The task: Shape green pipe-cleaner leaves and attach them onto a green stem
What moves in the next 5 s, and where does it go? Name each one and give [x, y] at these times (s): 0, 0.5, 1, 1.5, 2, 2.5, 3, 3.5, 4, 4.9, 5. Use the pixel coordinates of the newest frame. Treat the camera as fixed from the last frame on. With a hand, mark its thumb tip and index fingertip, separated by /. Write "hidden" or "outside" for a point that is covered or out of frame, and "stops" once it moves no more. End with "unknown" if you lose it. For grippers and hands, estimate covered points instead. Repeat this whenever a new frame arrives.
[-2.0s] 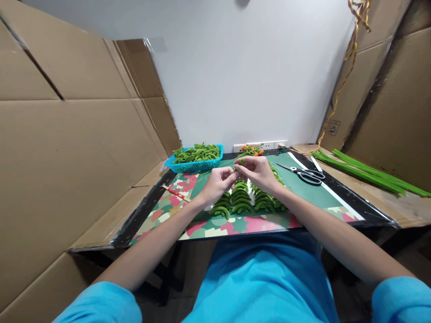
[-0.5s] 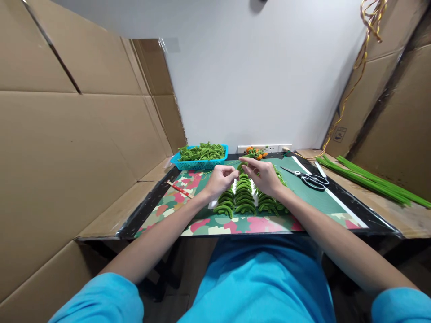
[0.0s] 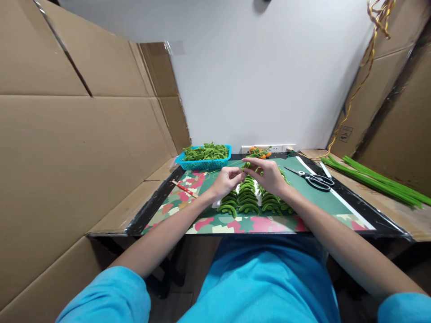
green pipe-cleaner leaf: [245, 168] [246, 170] [244, 168] [245, 164] [239, 164] [227, 163] [232, 163] stops
left hand: [251, 176]/[240, 182] [250, 175]/[240, 182] [250, 173]/[240, 180] [245, 166]/[240, 170] [241, 166]/[238, 166] [223, 161]/[222, 163] [227, 163]/[227, 163] [229, 167]/[229, 168] stops
right hand: [244, 168]/[240, 163] [249, 169]/[241, 170] [248, 168]/[241, 165] [251, 164]/[242, 159] [248, 167]/[238, 161] [247, 167]/[242, 161] [250, 167]/[247, 170] [250, 169]/[248, 172] [250, 170]/[248, 174] [239, 165]/[239, 164] [239, 166]/[238, 164]

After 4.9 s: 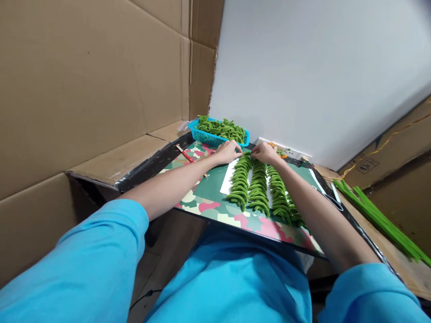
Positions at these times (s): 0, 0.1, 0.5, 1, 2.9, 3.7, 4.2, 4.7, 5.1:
left hand: [241, 154]/[242, 154] [241, 153]/[242, 153] [240, 153]/[241, 153] [240, 154]/[241, 154] [250, 147]/[246, 146] [241, 159]/[239, 149] [243, 160]/[238, 150] [236, 161]/[232, 150] [237, 163]/[233, 152]
right hand: [252, 155]/[251, 154] [251, 156]/[250, 154] [254, 156]/[249, 155] [254, 158]/[249, 157] [312, 164]/[305, 163] [309, 166]/[303, 165] [310, 168]/[303, 168] stops

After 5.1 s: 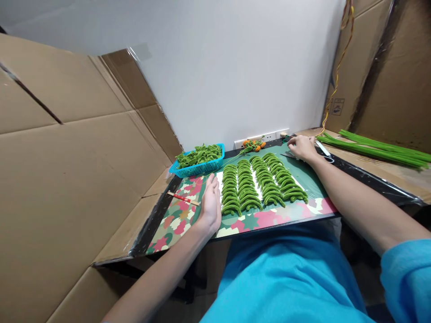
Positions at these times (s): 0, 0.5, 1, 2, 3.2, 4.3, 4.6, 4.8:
left hand: [216, 182]/[213, 173] [217, 169]/[216, 162] [216, 159]/[222, 157] stops
right hand: [291, 144]/[286, 147] [290, 145]/[286, 148] [278, 146]/[273, 149] [260, 163]/[260, 165] [263, 148]/[267, 153] [275, 139]/[275, 140] [288, 137]/[289, 139] [280, 150]/[284, 149]

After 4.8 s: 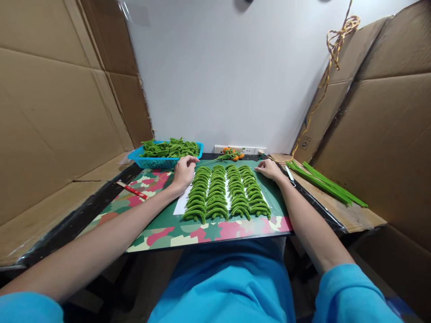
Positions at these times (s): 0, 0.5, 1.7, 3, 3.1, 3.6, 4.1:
black-handled scissors: [284, 179] [284, 179] [284, 179] [268, 168] [269, 168] [269, 165] [266, 163]
right hand: [256, 168]/[260, 168] [258, 165]/[260, 164] [259, 154]/[260, 155] [262, 151]/[267, 158] [264, 151]/[269, 159] [276, 145]/[269, 154] [268, 149]/[264, 157]

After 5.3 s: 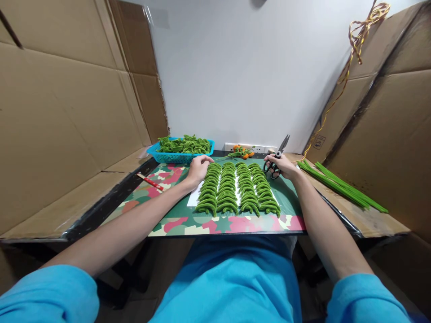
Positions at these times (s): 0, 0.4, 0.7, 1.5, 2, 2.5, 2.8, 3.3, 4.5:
black-handled scissors: [275, 161] [282, 161] [283, 159] [291, 155] [285, 158] [285, 153] [283, 147] [282, 145] [289, 147]
right hand: [263, 156]/[267, 159] [278, 144]/[275, 155] [280, 141]/[280, 153] [284, 143]/[284, 151] [274, 152]/[281, 148] [275, 151]/[287, 136] [277, 144]/[284, 134] [283, 136]/[282, 143] [304, 134]/[282, 141]

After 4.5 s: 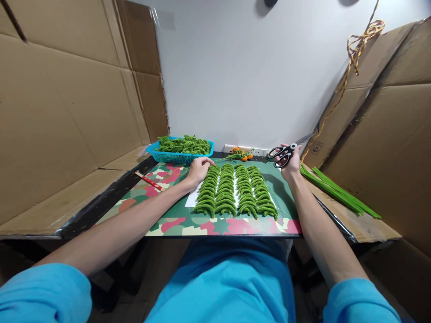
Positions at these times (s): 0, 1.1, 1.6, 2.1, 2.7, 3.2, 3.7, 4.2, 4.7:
black-handled scissors: [288, 152] [282, 158] [283, 163] [272, 161] [257, 157] [244, 166] [242, 169] [240, 166] [238, 166]
left hand: [209, 164]/[214, 166] [209, 165]/[214, 166] [209, 165]/[214, 166] [209, 165]/[214, 166] [207, 160]/[215, 155] [224, 165]/[227, 158] [227, 167]/[224, 165] [225, 163]/[222, 165] [225, 161]/[220, 165]
right hand: [303, 139]/[282, 145] [281, 145]/[287, 152] [281, 146]/[280, 156] unknown

